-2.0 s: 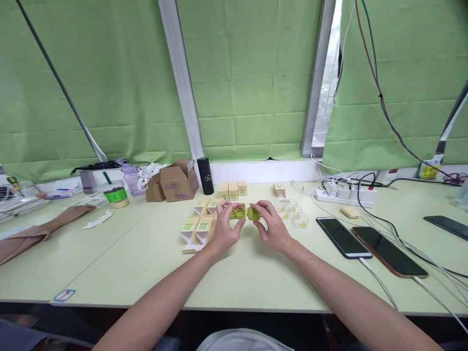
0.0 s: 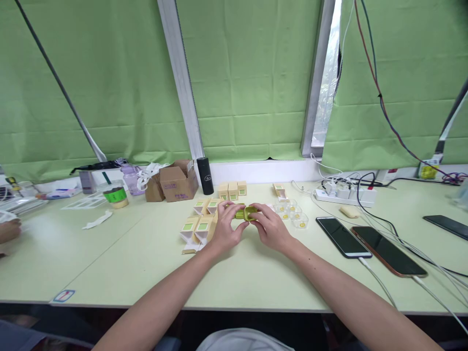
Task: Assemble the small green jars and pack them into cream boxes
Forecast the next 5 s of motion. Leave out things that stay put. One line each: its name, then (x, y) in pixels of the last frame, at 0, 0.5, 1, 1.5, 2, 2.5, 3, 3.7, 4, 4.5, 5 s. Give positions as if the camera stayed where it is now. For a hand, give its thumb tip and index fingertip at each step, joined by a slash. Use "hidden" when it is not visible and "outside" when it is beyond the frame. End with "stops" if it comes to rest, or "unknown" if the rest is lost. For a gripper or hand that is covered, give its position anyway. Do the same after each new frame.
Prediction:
left hand: (247, 221)/(246, 208) (246, 221)/(244, 203) (252, 216)/(259, 204) (248, 216)/(243, 203) (250, 217)/(243, 204) (248, 216)/(241, 203) (249, 217)/(242, 203) (248, 218)/(243, 204) (248, 218)/(244, 204) (250, 221)/(248, 207) (253, 223)/(248, 208)
right hand: (255, 220)/(248, 217) (260, 206)/(260, 212) (263, 203)/(263, 212) (273, 216)/(270, 211) (275, 219)/(272, 213) (262, 205)/(261, 207) (261, 211)/(262, 205) (258, 210)/(257, 206) (258, 212)/(256, 207) (255, 213)/(256, 211) (255, 212)/(255, 213)

